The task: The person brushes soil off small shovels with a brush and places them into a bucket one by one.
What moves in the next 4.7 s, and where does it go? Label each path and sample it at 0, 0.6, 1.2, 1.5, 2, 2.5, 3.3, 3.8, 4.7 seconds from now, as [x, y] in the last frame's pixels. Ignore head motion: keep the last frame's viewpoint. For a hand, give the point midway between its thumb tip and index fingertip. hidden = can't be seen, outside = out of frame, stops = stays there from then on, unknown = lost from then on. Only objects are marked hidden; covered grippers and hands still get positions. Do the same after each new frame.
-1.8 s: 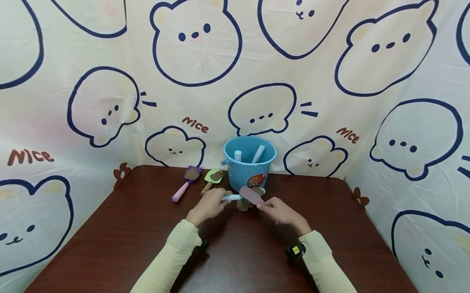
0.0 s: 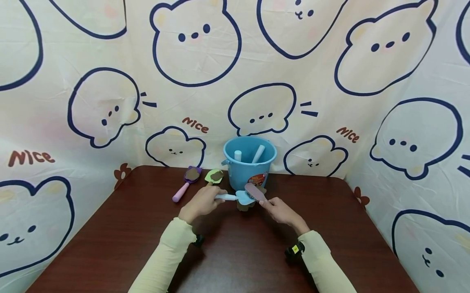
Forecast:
pink brush with white bristles: [258, 195] [261, 194] [265, 192] [261, 191] [249, 196] [249, 197] [257, 194] [262, 193] [257, 192]

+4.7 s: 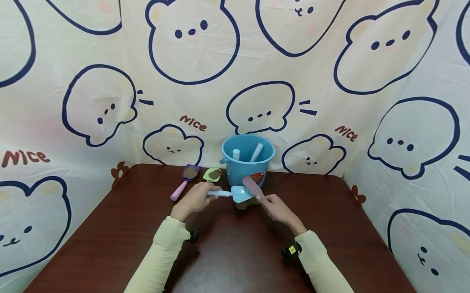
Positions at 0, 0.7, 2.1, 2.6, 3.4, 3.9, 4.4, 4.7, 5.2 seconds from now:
pink brush with white bristles: [256, 190] [252, 192] [247, 197] [251, 196] [250, 195] [251, 195] [256, 192] [259, 191] [263, 191]
right hand: [256, 204] [252, 206] [248, 211] [251, 209] [251, 209] [252, 208] [256, 206] [259, 205] [263, 204]

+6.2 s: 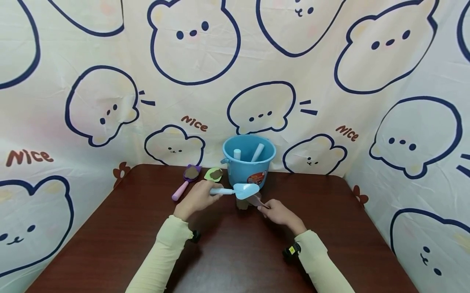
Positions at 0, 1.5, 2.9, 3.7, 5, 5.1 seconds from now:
pink brush with white bristles: [258, 203] [254, 201] [265, 197] [265, 190] [249, 204] [251, 203]
right hand: [258, 214] [255, 208] [263, 203] [269, 198] [255, 209] [256, 209]

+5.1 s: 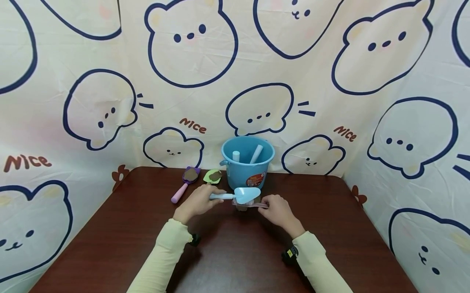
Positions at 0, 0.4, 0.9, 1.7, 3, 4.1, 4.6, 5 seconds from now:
pink brush with white bristles: [250, 204] [255, 203] [260, 200] [266, 196] [248, 205] [260, 201] [263, 197] [267, 195]
right hand: [255, 210] [259, 208] [262, 205] [267, 201] [253, 210] [260, 206] [265, 203] [270, 203]

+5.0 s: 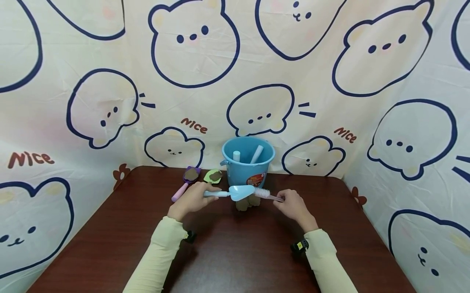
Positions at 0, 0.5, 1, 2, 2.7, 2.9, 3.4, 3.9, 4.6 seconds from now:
light blue shovel: [230, 194] [230, 191] [233, 188] [239, 163] [243, 157] [242, 158] [238, 159] [236, 155] [236, 154]
pink brush with white bristles: [267, 195] [272, 194] [279, 190] [286, 190] [285, 191] [284, 191] [282, 193] stops
left hand: [215, 196] [215, 194] [217, 190] [225, 167] [231, 159] [232, 158] [235, 154] stops
right hand: [270, 203] [275, 205] [282, 204] [287, 204] [286, 205] [286, 205] stops

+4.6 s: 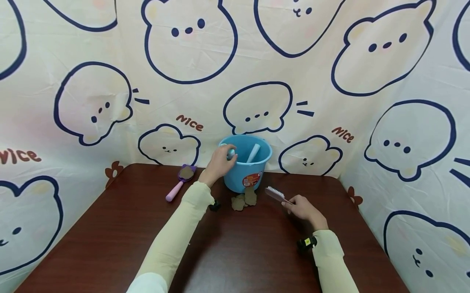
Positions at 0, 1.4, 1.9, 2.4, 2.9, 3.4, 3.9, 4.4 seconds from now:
pink brush with white bristles: [279, 196] [278, 196] [277, 197] [276, 197] [274, 197] [271, 195] [261, 195] [248, 195]
green shovel with wooden handle: hidden [207, 178] [208, 179] [207, 182] [208, 186] [212, 193] [220, 200] [225, 200]
left hand: [232, 152] [201, 188] [200, 191] [199, 193] [198, 196] [202, 202] [207, 208] [213, 206]
right hand: [282, 209] [281, 209] [280, 209] [279, 209] [277, 209] [274, 208] [263, 210] [249, 209]

